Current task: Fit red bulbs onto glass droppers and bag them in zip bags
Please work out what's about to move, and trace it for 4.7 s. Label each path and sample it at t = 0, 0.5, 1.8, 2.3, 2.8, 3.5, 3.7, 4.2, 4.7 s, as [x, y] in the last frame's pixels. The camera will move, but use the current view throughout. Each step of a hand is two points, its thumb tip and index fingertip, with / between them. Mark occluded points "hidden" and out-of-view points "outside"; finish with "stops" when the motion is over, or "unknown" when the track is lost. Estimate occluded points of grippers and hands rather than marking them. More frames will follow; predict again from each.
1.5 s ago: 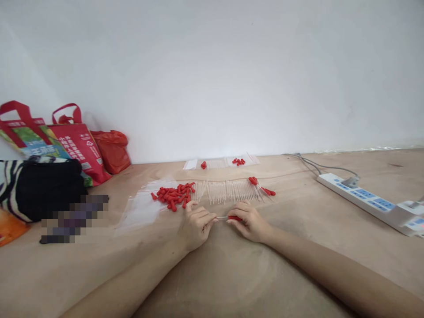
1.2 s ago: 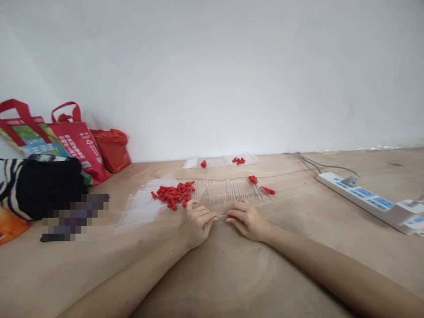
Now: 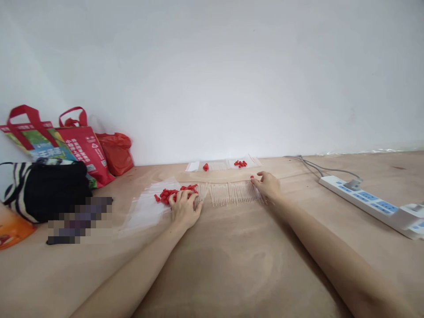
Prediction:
red rubber bulb: [269, 193] [269, 193] [229, 209] [234, 210] [235, 213] [234, 216] [235, 218] [236, 220] [237, 216]
glass dropper tube: hidden hidden [209, 201] [221, 212] [224, 213] [225, 216] stops
left hand: [201, 202]/[200, 198] [207, 197]/[204, 193] [209, 204]/[204, 206] [214, 212]/[213, 215] [218, 213]/[222, 214] [219, 216]/[223, 218] [218, 217]/[223, 220] [221, 219]/[224, 221] [224, 217]/[227, 219]
right hand: [254, 179]/[258, 176] [272, 191]/[272, 192] [232, 211]/[227, 210] [237, 212]/[233, 213] [234, 217]/[229, 215] [235, 219]/[231, 219] [234, 222]/[231, 221] [233, 224]/[231, 223] [232, 219]/[231, 220]

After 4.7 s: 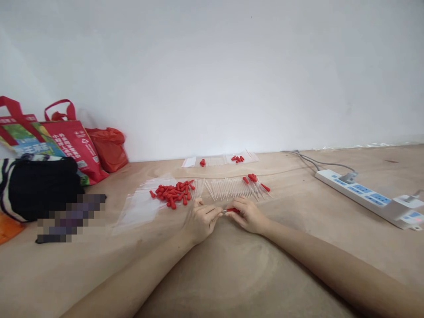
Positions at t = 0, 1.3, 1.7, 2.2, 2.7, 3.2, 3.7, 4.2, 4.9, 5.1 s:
red rubber bulb: [233, 210] [249, 179] stops
glass dropper tube: [223, 212] [255, 190] stops
red rubber bulb: [266, 187] [267, 185] [270, 182] [218, 232] [211, 203] [231, 206] [230, 204] [231, 206] [233, 208] [235, 211]
glass dropper tube: hidden [203, 188] [202, 200] [203, 206] [199, 205] [220, 205] [220, 204] [222, 206] [224, 208] [224, 211]
left hand: [219, 212]/[222, 214] [203, 193]/[206, 192] [196, 209]/[200, 211] [199, 208]/[201, 211] [194, 209]/[195, 212] [213, 206]/[218, 205] [213, 206]/[219, 205] [210, 208]/[221, 206] [210, 210]/[225, 209] [210, 212]/[224, 211]
right hand: [227, 214]/[226, 215] [263, 184]/[265, 187] [266, 180]/[267, 184] [221, 236]/[221, 236] [213, 204]/[213, 205] [234, 207]/[228, 208] [233, 207]/[228, 209] [229, 211]/[226, 212] [230, 211]/[229, 213] [230, 215]/[228, 216]

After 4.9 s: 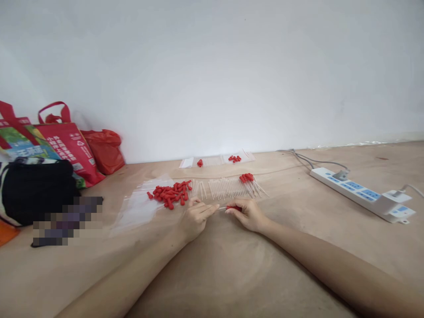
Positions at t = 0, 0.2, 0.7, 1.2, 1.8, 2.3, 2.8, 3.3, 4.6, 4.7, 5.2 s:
red rubber bulb: [230, 208] [232, 211] [230, 215] [229, 215] [228, 205] [228, 194] [261, 174] [257, 178] stops
glass dropper tube: [221, 208] [221, 211] [220, 215] [219, 215] [216, 210] [217, 205] [266, 185] [262, 188] stops
red rubber bulb: hidden hidden hidden hidden hidden hidden hidden hidden [191, 181] [199, 188] [208, 207]
glass dropper tube: hidden hidden hidden hidden hidden hidden hidden hidden hidden [234, 185] [223, 204]
left hand: [207, 210]/[222, 209] [207, 212]/[221, 211] [210, 215]/[222, 215] [212, 215]/[222, 215] [214, 212]/[220, 206] [213, 210]/[214, 193] [211, 207]/[213, 198] [211, 207]/[214, 202] [193, 185]/[192, 180] [199, 191]/[200, 185] [211, 210]/[211, 209]
right hand: [227, 210]/[226, 212] [227, 214]/[225, 215] [225, 219]/[225, 218] [223, 219]/[224, 218] [223, 211]/[222, 209] [224, 197]/[223, 194] [258, 178]/[260, 180] [257, 182]/[259, 186] unknown

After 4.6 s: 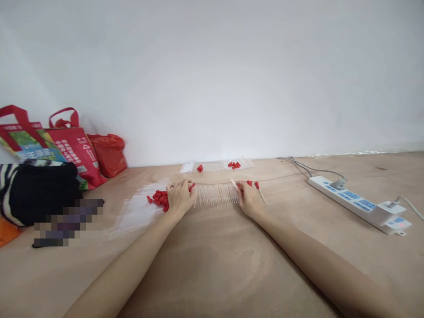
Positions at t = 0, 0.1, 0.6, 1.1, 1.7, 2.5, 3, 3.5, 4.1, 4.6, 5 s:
red rubber bulb: [191, 186] [199, 194] [205, 212] [207, 214] [208, 218] [213, 205] [253, 183] stops
glass dropper tube: hidden [233, 191] [220, 210] [218, 214] [218, 218] [225, 207] [259, 191] [258, 193] hidden hidden hidden
left hand: [193, 190]/[192, 185] [198, 196]/[200, 191] [209, 215]/[210, 214] [210, 215]/[214, 217] [212, 222]/[214, 224] [208, 216]/[212, 204] [206, 217]/[210, 206] [207, 216]/[210, 210] stops

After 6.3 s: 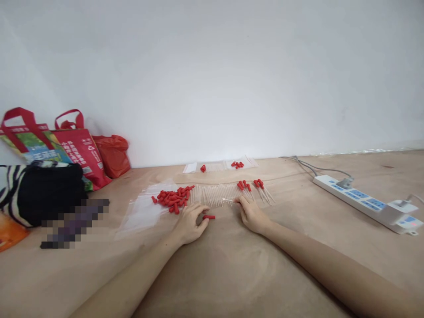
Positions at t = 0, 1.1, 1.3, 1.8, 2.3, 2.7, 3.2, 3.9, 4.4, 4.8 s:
red rubber bulb: [209, 216] [213, 218] [214, 219] [214, 223] [225, 194] [262, 180] [288, 190] [316, 211] [343, 231] [280, 180]
glass dropper tube: [229, 201] [222, 217] [222, 218] [224, 222] [236, 198] [270, 185] [289, 202] [336, 243] [325, 237] [288, 187]
left hand: [208, 219]/[212, 214] [216, 218]/[218, 221] [217, 219]/[217, 223] [219, 224]/[220, 227] [213, 214]/[215, 203] [212, 216]/[215, 205] [212, 217]/[215, 207] [214, 218]/[216, 212] stops
right hand: [240, 207]/[233, 205] [231, 218]/[224, 218] [231, 219]/[226, 221] [228, 223]/[224, 227] [239, 199]/[238, 202] [266, 185]/[268, 184] [245, 195]/[254, 197] [316, 203]/[316, 205] [327, 238]/[338, 238] [275, 183]/[276, 184]

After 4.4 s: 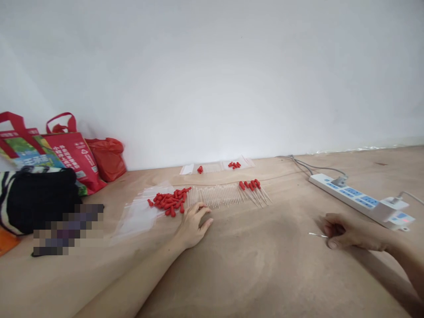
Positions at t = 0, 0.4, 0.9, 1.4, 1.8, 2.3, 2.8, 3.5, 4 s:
red rubber bulb: [337, 230] [275, 181] [257, 183] stops
glass dropper tube: [319, 236] [283, 187] [264, 191] [264, 192] stops
red rubber bulb: hidden hidden hidden hidden hidden [180, 206] [205, 214] [204, 215] [206, 218]
glass dropper tube: hidden hidden hidden hidden hidden [228, 198] [220, 207] [217, 214] [218, 217]
left hand: [210, 219]/[212, 214] [210, 220]/[212, 215] [209, 220]/[212, 216] [208, 220]/[209, 215] [195, 208]/[191, 204] [186, 207]/[179, 210] [203, 215]/[205, 211] [208, 216]/[211, 215] [210, 219]/[212, 220]
right hand: [322, 237]/[332, 236] [270, 183]/[272, 185] [260, 188]/[255, 188] [246, 189]/[250, 190] [246, 190]/[250, 190] [236, 201]/[234, 202] [230, 213]/[225, 213] [226, 219]/[222, 219] [226, 220]/[222, 221]

